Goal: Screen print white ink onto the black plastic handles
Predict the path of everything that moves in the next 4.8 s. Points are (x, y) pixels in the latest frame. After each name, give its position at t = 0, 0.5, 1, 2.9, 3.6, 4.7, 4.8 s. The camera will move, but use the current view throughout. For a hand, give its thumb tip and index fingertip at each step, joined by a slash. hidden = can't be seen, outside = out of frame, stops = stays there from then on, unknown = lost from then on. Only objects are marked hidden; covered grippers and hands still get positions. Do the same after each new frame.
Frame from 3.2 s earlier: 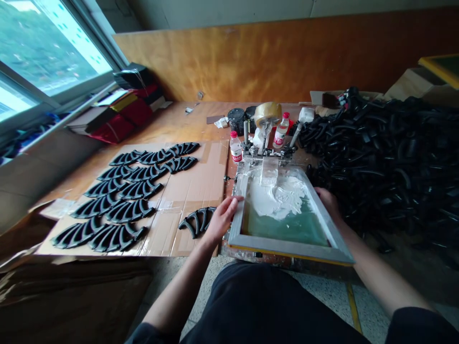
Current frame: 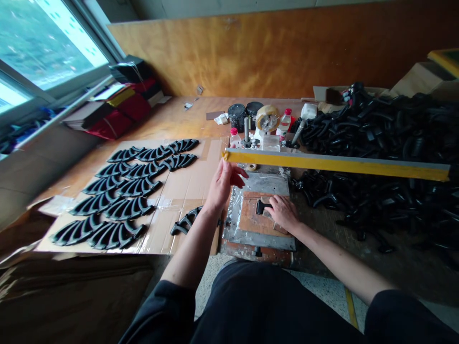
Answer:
aluminium screen printing frame with yellow edge: (319, 161) (287, 204) (288, 202) (318, 162) (289, 154) stops
black plastic handle: (267, 207) hidden hidden (268, 206) (166, 245) hidden hidden
nested bunch of black plastic handles: (189, 221) (189, 221) (189, 221) (189, 221) (177, 223) (176, 203) (177, 194)
left hand: (227, 162)/(239, 158) (229, 191)/(242, 195) (233, 190)/(243, 194) (233, 170)/(245, 169) (174, 239)/(179, 246) (193, 216)/(191, 207) (189, 210)/(189, 200)

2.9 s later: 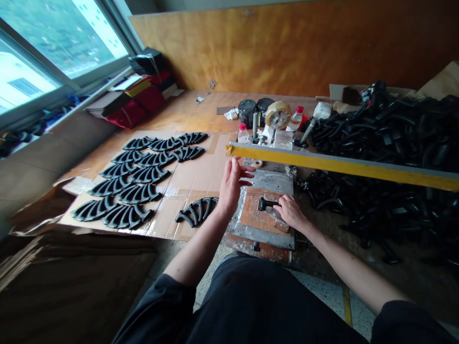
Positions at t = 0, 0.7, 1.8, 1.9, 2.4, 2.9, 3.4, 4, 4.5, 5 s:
aluminium screen printing frame with yellow edge: (326, 164) (296, 154) (296, 154) (296, 154) (296, 154) (296, 154) (296, 154) (304, 164) (276, 210) (275, 209)
ink-covered squeegee: (283, 140) (283, 140) (283, 140) (283, 140) (283, 140) (283, 140) (283, 140) (283, 140) (283, 140) (268, 212)
black plastic handle: (270, 204) (170, 231) hidden hidden hidden hidden hidden hidden hidden hidden
nested bunch of black plastic handles: (198, 210) (181, 210) (181, 192) (183, 183) (177, 166) (182, 168) stops
black plastic handle: hidden hidden hidden hidden hidden hidden (326, 208) (268, 206) hidden hidden
left hand: (238, 163)/(249, 164) (177, 226)/(181, 233) (197, 206)/(195, 197) (193, 200)/(194, 191) (186, 176)/(183, 170) (196, 190)/(191, 185) (218, 202)/(217, 199) (239, 147)/(244, 151) (245, 202)/(244, 194) (245, 207)/(243, 198)
right hand: (275, 205)/(280, 207) (198, 216)/(205, 211) (200, 212)/(201, 205) (201, 214)/(201, 208) (198, 221)/(198, 218) (303, 200)/(300, 197) (320, 213)/(324, 211) (263, 211)/(258, 200) (306, 184)/(308, 172) (280, 212)/(270, 213)

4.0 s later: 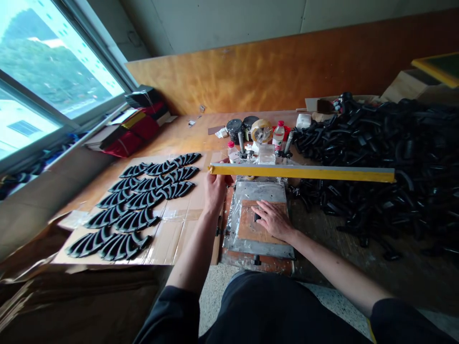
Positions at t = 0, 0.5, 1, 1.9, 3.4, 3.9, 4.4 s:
aluminium screen printing frame with yellow edge: (293, 171) (275, 219) (273, 218) (290, 200) (306, 174) (274, 219) (273, 218)
ink-covered squeegee: (267, 154) (267, 154) (260, 222) (259, 167) (259, 167) (259, 167) (259, 220)
black plastic handle: (263, 216) hidden hidden hidden hidden (200, 220) (200, 220)
black plastic handle: hidden hidden hidden (308, 173) (265, 215) hidden hidden
left hand: (224, 166)/(231, 168) (239, 215)/(238, 207) (241, 220)/(239, 211) (223, 183)/(234, 183) (219, 170)/(233, 175) (240, 219)/(238, 209) (241, 220)/(239, 211)
right hand: (259, 221)/(253, 212) (293, 191)/(294, 179) (274, 220)/(264, 223) (304, 171)/(302, 172) (271, 220)/(260, 214) (284, 188)/(286, 176) (271, 223)/(265, 226)

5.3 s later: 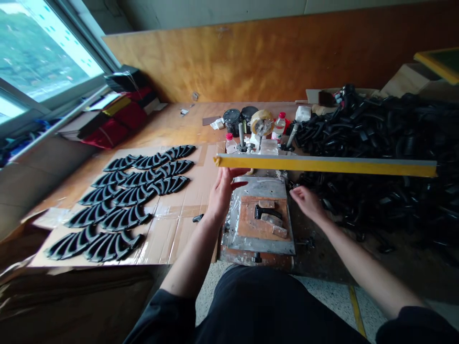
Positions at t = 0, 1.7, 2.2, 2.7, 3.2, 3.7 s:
aluminium screen printing frame with yellow edge: (312, 163) (277, 215) (288, 198) (282, 210) (272, 211) (272, 213)
ink-covered squeegee: (269, 147) (269, 147) (269, 147) (269, 147) (263, 203) (266, 222)
left hand: (225, 168)/(235, 164) (239, 211)/(241, 207) (229, 184)/(239, 186) (233, 197)/(239, 199) (242, 216)/(238, 206) (242, 216)/(238, 207)
right hand: (292, 191)/(293, 192) (310, 188)/(302, 186) unknown

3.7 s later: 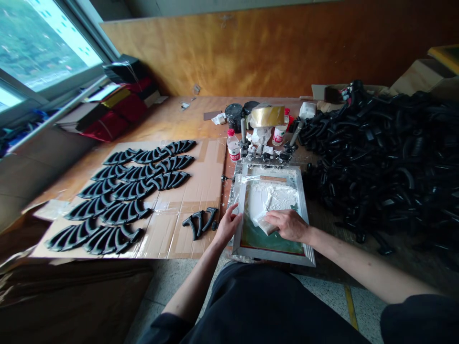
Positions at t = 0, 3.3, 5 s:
aluminium screen printing frame with yellow edge: (272, 212) (282, 213) (304, 185)
ink-covered squeegee: (266, 223) (267, 150) (267, 150)
left hand: (241, 214)/(238, 205) (235, 201)/(240, 199) (224, 167)/(238, 166)

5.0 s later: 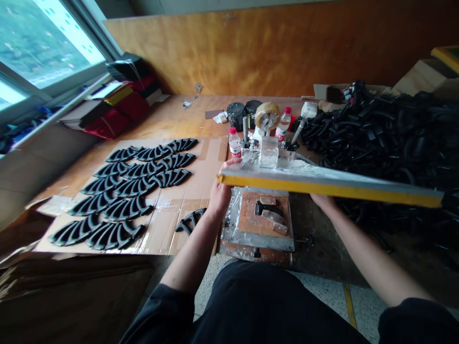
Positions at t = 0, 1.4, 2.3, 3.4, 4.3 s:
aluminium screen printing frame with yellow edge: (305, 182) (314, 171) (314, 171) (314, 171) (275, 213)
nested bunch of black plastic handles: (191, 221) (184, 218) (168, 197) (164, 201) (164, 201)
left hand: (226, 164)/(240, 163) (181, 226)/(178, 230) (177, 206)/(170, 200) (218, 206)/(217, 202) (240, 208)/(240, 202)
right hand: (302, 179)/(300, 182) (200, 220)/(204, 220) (223, 209)/(219, 204) (275, 208)/(264, 204) unknown

